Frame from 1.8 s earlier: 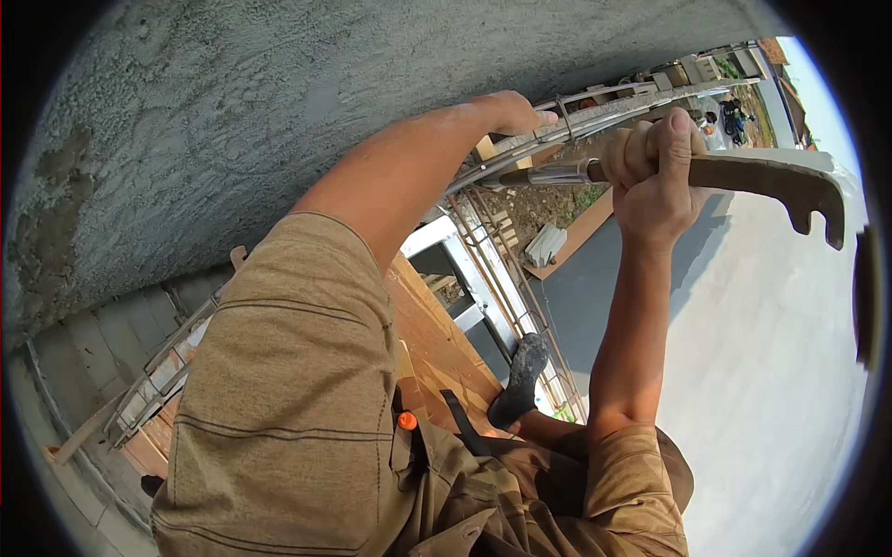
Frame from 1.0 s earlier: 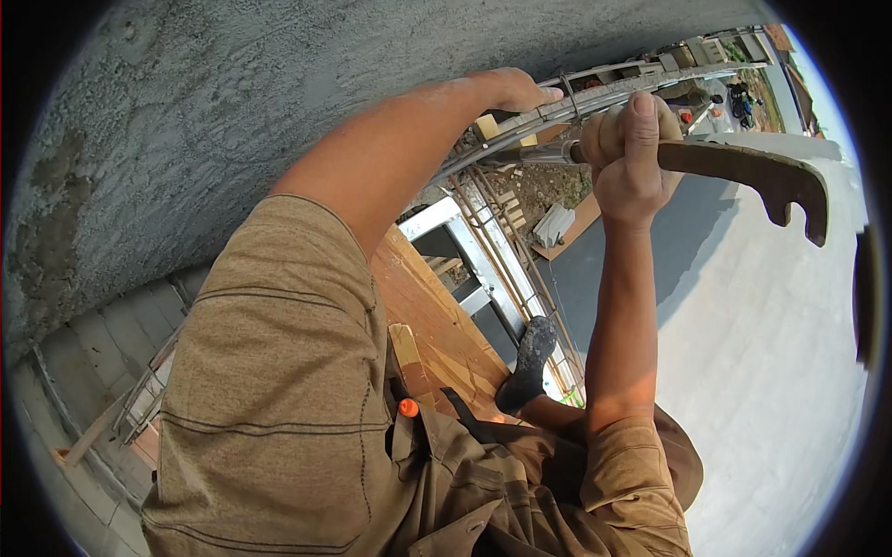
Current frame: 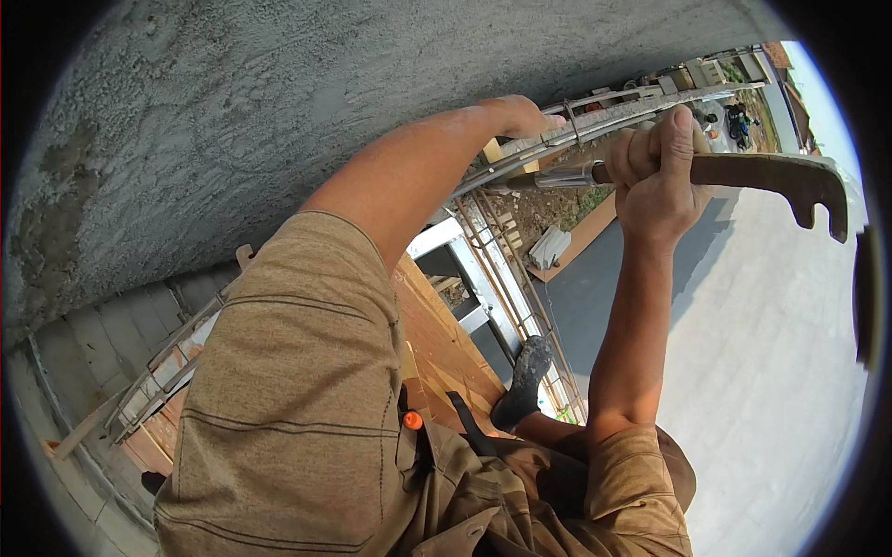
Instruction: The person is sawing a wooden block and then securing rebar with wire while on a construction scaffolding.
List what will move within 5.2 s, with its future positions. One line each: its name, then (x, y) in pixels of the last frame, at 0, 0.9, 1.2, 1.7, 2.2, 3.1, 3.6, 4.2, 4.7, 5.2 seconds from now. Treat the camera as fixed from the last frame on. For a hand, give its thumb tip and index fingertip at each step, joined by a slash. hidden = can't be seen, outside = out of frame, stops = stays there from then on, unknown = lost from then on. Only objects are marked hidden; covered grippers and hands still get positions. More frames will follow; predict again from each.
metal rebar bending tool: (672, 170) (652, 343) (644, 371) (560, 397) (492, 413) (494, 448) (490, 450) hidden hidden hidden
curved saw with orange handle: hidden hidden hidden (557, 518) (557, 518) (557, 518) (495, 515) (562, 442) (653, 290) (602, 226)
long rebar cage: (470, 181) (413, 206) (410, 185) (409, 140) (397, 134) (392, 115) (397, 147) (406, 192) (408, 196) (505, 179)
left hand: (569, 121)/(526, 112) (556, 121)/(519, 121) (539, 109)/(502, 113) (511, 89)/(478, 85) (502, 78)/(471, 78) (493, 62)/(472, 69) (511, 85)/(480, 85) (542, 116)/(508, 120) (530, 116)/(496, 95) (515, 184)/(487, 152)

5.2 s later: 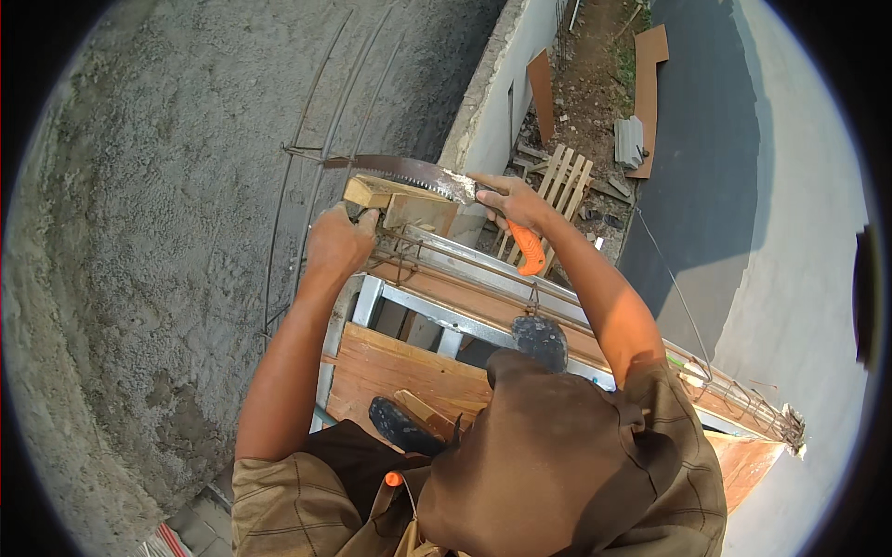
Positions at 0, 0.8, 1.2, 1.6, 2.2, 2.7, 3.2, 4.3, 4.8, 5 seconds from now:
curved saw with orange handle: (446, 182) (433, 181) (449, 189) (481, 194) (422, 190) (475, 198) (467, 193) (475, 201) (471, 203) (394, 191)
left hand: (375, 212)/(343, 205) (387, 196)/(347, 188) stops
right hand: (478, 194)/(468, 177) (443, 201)/(434, 183) (461, 213)/(449, 194) (505, 220)/(494, 201) (444, 208)/(438, 193) (528, 226)/(518, 212) (511, 216)/(501, 204) (522, 231)/(511, 214) (518, 230)/(509, 213) (444, 213)/(436, 195)

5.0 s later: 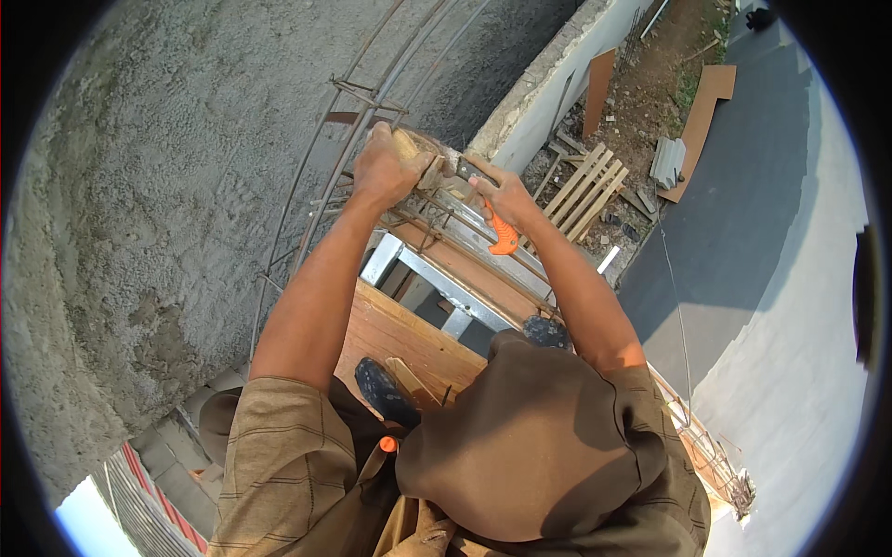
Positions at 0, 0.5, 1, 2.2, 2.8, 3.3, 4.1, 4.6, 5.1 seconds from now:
curved saw with orange handle: (446, 157) (446, 160) (442, 156) (446, 145) (750, 321) hidden hidden hidden hidden
long rebar cage: (295, 244) (295, 244) (295, 244) (295, 244) (295, 244) (295, 244) (261, 254) (272, 269) (275, 324)
left hand: (428, 158)/(389, 137) (428, 156)/(390, 135) (430, 156)/(391, 137) (433, 161)/(400, 132) (401, 139)/(370, 109) (412, 144)/(384, 109) (423, 148)/(389, 116) (417, 116)/(407, 117) (461, 125)/(450, 109)
right hand: (483, 187)/(478, 166) (482, 189)/(479, 169) (473, 178)/(469, 159) (486, 163)/(490, 177) (726, 361)/(715, 360) (637, 439)/(633, 441) (462, 198)/(464, 112) (525, 117)/(513, 33) (348, 97)/(318, 100)

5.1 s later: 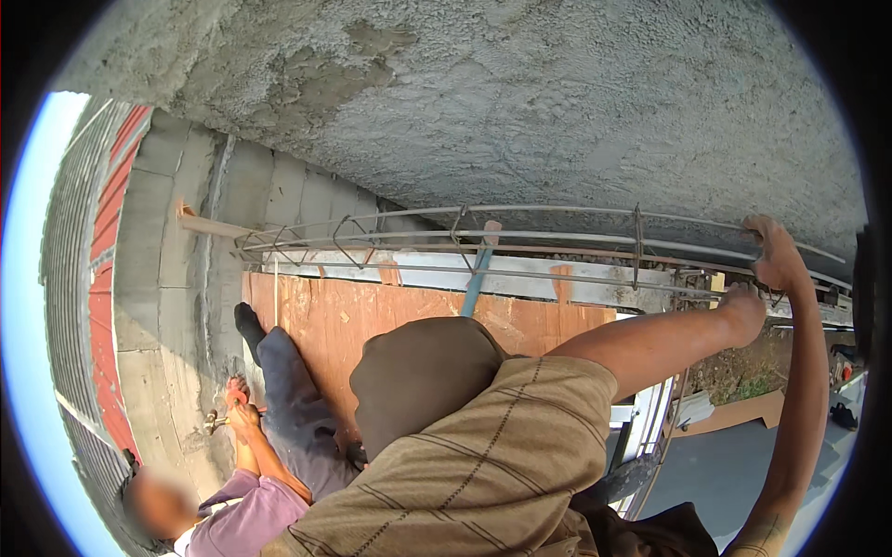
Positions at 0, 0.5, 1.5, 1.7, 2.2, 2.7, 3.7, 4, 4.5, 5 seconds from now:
long rebar cage: (530, 251) (450, 238) (661, 295) (657, 293) (633, 285) (631, 284) (632, 286) (628, 289) (616, 281) (620, 284)
left hand: (745, 329)/(748, 310) (670, 329)/(687, 246) (563, 292)/(577, 244) (562, 290)/(576, 245) (564, 287)/(577, 242) (562, 288)/(576, 243) (569, 286)/(579, 243) (568, 281)/(575, 238) (553, 280)/(565, 237) (542, 282)/(564, 242)
right hand: (762, 256)/(748, 222) (796, 278)/(789, 238) (722, 319)/(730, 265) (724, 325)/(728, 270) (761, 393)/(766, 359) outside (756, 362)/(763, 359) (757, 361)/(766, 354) (762, 378)/(769, 375) (739, 418)/(742, 420)

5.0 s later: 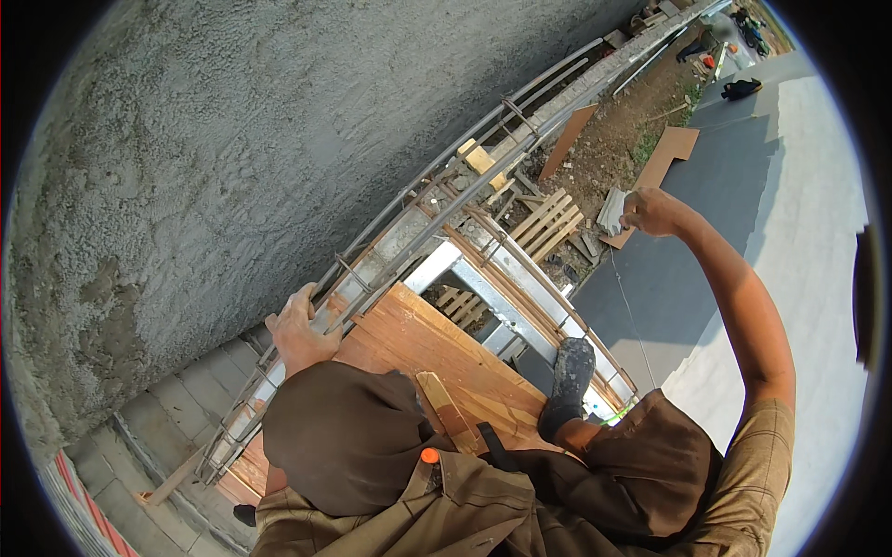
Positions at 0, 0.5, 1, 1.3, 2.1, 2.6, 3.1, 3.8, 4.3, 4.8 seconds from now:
long rebar cage: (376, 265) (352, 276) (364, 261) (363, 260) (354, 272) (329, 316) (355, 273) (366, 268) stops
left hand: (333, 323)/(311, 283) (349, 320)/(322, 280) (353, 328)/(321, 281) (372, 305)/(333, 240) (388, 295)/(346, 236) (395, 292)/(352, 235) (384, 296)/(342, 239) (376, 297)/(334, 241) stops
right hand: (625, 219)/(632, 214) (608, 249)/(617, 245) (617, 341)/(624, 337) (640, 317)/(647, 314) (640, 313)/(644, 311) (643, 296)/(643, 297) (639, 306)/(643, 305) stops

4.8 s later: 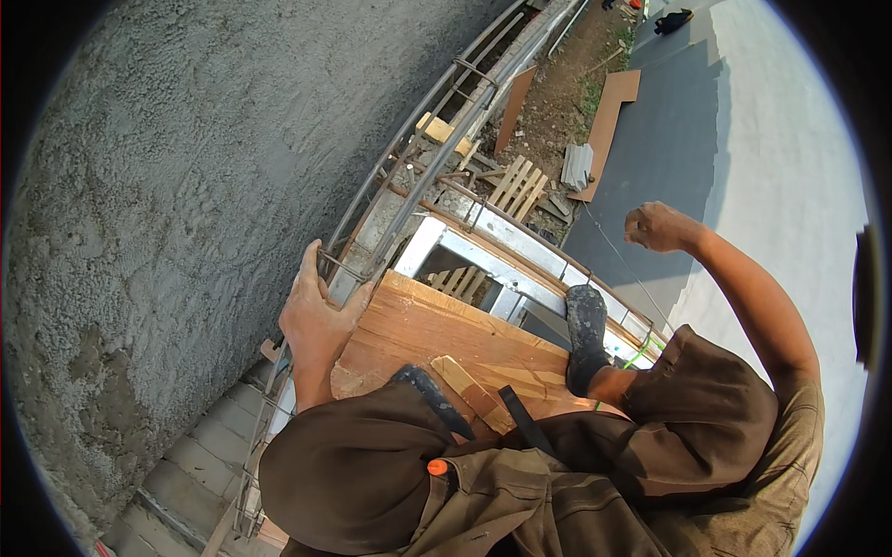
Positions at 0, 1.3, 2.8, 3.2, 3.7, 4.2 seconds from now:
long rebar cage: (355, 251) (511, 199) stops
left hand: (365, 289)/(312, 241) (324, 263)/(295, 223) (371, 233)/(351, 200) (393, 192)/(368, 162) (433, 82)/(399, 59) (573, 118)/(540, 84)
right hand: (631, 238)/(631, 238) (547, 427)/(562, 406) (646, 463)/(655, 451) (644, 472)/(648, 472) (622, 501)/(628, 512) (623, 502)/(618, 504)

